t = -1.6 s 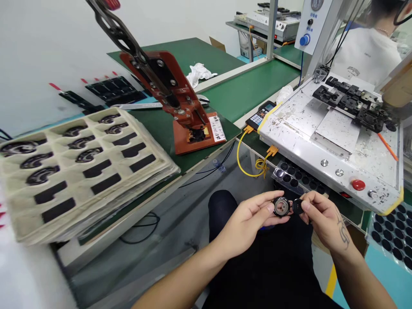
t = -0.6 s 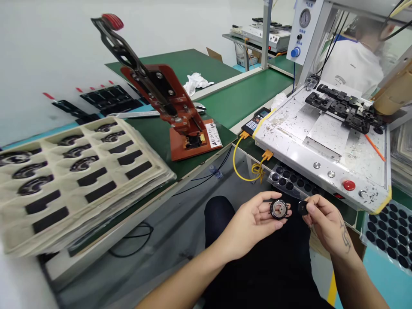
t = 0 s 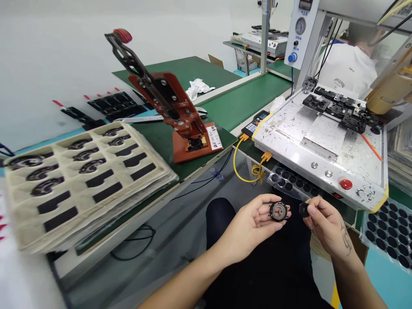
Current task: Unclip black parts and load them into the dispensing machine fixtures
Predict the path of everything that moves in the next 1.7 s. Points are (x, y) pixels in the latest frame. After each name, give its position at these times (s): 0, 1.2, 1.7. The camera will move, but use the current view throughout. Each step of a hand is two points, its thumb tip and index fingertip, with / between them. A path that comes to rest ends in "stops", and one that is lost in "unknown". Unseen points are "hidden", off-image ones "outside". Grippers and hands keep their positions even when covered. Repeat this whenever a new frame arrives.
round black casing with metal ring: (278, 211) (288, 189) (301, 154)
left hand: (285, 227)/(280, 203) (296, 202)/(287, 181) (310, 166)/(299, 149)
right hand: (309, 206)/(311, 215) (316, 197)/(314, 197) (306, 179)/(302, 179)

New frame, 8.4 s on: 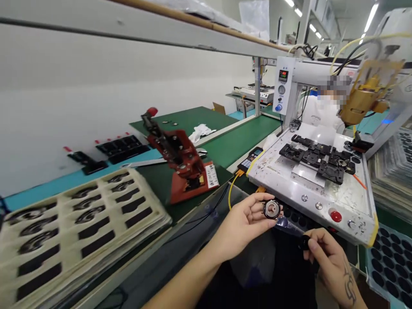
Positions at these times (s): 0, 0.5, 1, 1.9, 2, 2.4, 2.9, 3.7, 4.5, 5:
round black casing with metal ring: (272, 209) (268, 228) (269, 235) (270, 241) (271, 241) (272, 242) (269, 237) (267, 236) (244, 245) (169, 269)
glossy black round cover: (303, 243) (298, 238) (282, 235) (271, 239) (271, 239) (271, 239) (269, 235) (267, 233) (244, 244) (169, 269)
left hand: (279, 224)/(274, 200) (276, 247)/(271, 217) (265, 233)/(272, 223) (267, 239)/(275, 227) (267, 239)/(276, 227) (272, 244)/(277, 229) (266, 245)/(270, 217) (264, 241)/(265, 241) (240, 251)/(240, 249) (156, 277)/(139, 291)
right hand: (308, 239)/(307, 247) (302, 235)/(304, 246) (287, 232)/(289, 243) (277, 237)/(281, 247) (277, 237)/(281, 247) (277, 238)/(281, 247) (273, 240)/(267, 236) (268, 238)/(269, 234) (248, 254)/(238, 237) (179, 274)/(176, 244)

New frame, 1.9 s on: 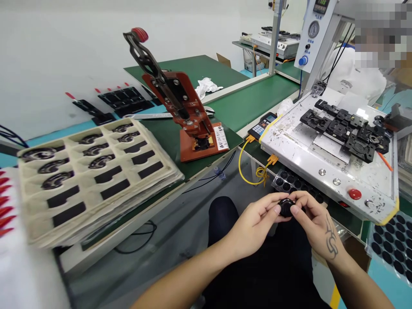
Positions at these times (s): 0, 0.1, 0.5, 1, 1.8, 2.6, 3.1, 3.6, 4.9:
round black casing with metal ring: (286, 209) (286, 209) (286, 209) (283, 204) (282, 203) (259, 208) (185, 222) outside hidden
glossy black round cover: (286, 207) (286, 207) (286, 206) (283, 202) (282, 200) (259, 208) (185, 222) outside hidden
left hand: (285, 206)/(292, 196) (284, 207)/(292, 196) (287, 211)/(292, 198) (280, 210)/(285, 186) (280, 208)/(279, 207) (256, 213)/(255, 212) (172, 230)/(156, 240) unknown
right hand: (293, 206)/(295, 214) (292, 206)/(295, 214) (291, 206)/(294, 214) (286, 207)/(280, 203) (283, 205)/(283, 202) (261, 216)/(253, 200) (196, 226)/(190, 199) outside unknown

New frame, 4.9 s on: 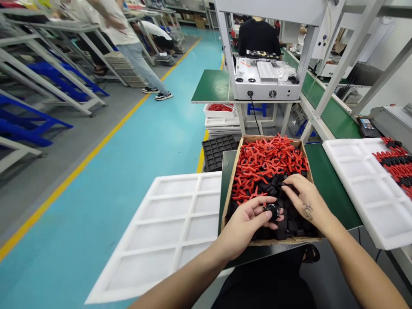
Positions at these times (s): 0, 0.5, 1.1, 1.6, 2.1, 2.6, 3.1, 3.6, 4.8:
round black casing with metal ring: (272, 212) (273, 215) (273, 217) (272, 216) (271, 214) (275, 212) (318, 233) (335, 244) (279, 212)
glossy black round cover: (272, 211) (273, 215) (273, 216) (271, 215) (271, 213) (275, 211) (318, 231) (335, 240) (279, 211)
black square pad: (285, 185) (292, 207) (286, 214) (278, 218) (297, 213) (290, 214) hidden hidden hidden
left hand: (277, 211)/(277, 201) (276, 215)/(281, 204) (270, 212)/(279, 205) (272, 213)/(280, 204) (274, 217)/(277, 203) (281, 223)/(280, 200) (321, 249)/(323, 223) (333, 246)/(333, 247) (283, 206)/(282, 203)
right hand: (285, 187)/(281, 188) (291, 213)/(292, 198) (286, 222)/(284, 211) (280, 224)/(277, 212) (296, 220)/(297, 210) (290, 226)/(287, 211) (327, 238)/(323, 232) (340, 248)/(338, 246) (293, 228)/(289, 219)

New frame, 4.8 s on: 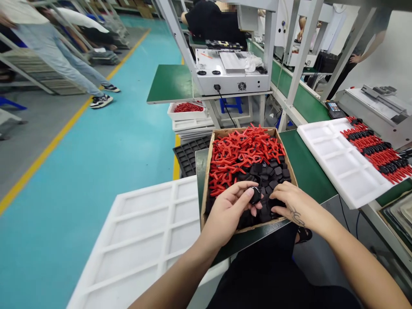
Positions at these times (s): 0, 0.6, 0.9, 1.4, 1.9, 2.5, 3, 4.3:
black square pad: (274, 203) (276, 197) (278, 192) (262, 202) (260, 203) hidden hidden hidden
red spring clip: hidden hidden hidden hidden hidden hidden (251, 154) (267, 191)
left hand: (257, 189)/(258, 187) (251, 193)/(259, 187) (258, 198)/(263, 189) (255, 199)/(264, 189) (255, 200)/(263, 190) (259, 206)/(262, 193) (255, 205)/(259, 192) (253, 203)/(256, 191)
right hand: (274, 210)/(269, 202) (273, 204)/(270, 197) (276, 199)/(274, 188) (264, 209)/(259, 198) (261, 210)/(256, 199) (260, 207)/(256, 190) (250, 155)/(248, 157) (272, 193)/(276, 198)

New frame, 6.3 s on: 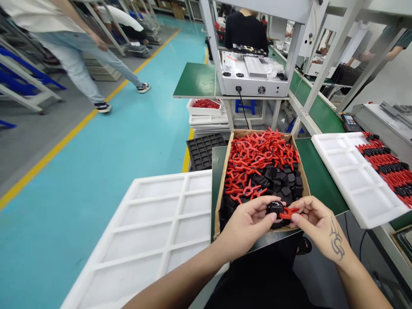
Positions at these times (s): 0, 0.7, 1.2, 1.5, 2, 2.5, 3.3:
round black casing with metal ring: (275, 211) (307, 201) (308, 212) (309, 213) (304, 215) (304, 216) (311, 224)
glossy black round cover: (275, 209) (307, 199) (309, 208) (309, 209) (305, 211) (305, 212) hidden
black square pad: hidden (307, 204) (310, 215) (310, 216) (306, 219) (305, 220) (311, 223)
red spring clip: (289, 214) (319, 206) (322, 216) (321, 217) (316, 220) (316, 221) (323, 230)
red spring clip: hidden (262, 163) (291, 210) (294, 214) (293, 217) (291, 218) (301, 221)
left hand: (281, 217)/(283, 202) (265, 165)/(258, 170) (290, 220)/(290, 211) (291, 219)/(293, 217) (290, 222)/(291, 219) (290, 224)/(290, 220) (288, 221)/(304, 220)
right hand: (292, 216)/(295, 211) (327, 208)/(323, 212) (333, 215)/(329, 218) (331, 216)/(328, 218) (326, 217)/(324, 219) (325, 218)/(324, 219) (328, 242)/(332, 226)

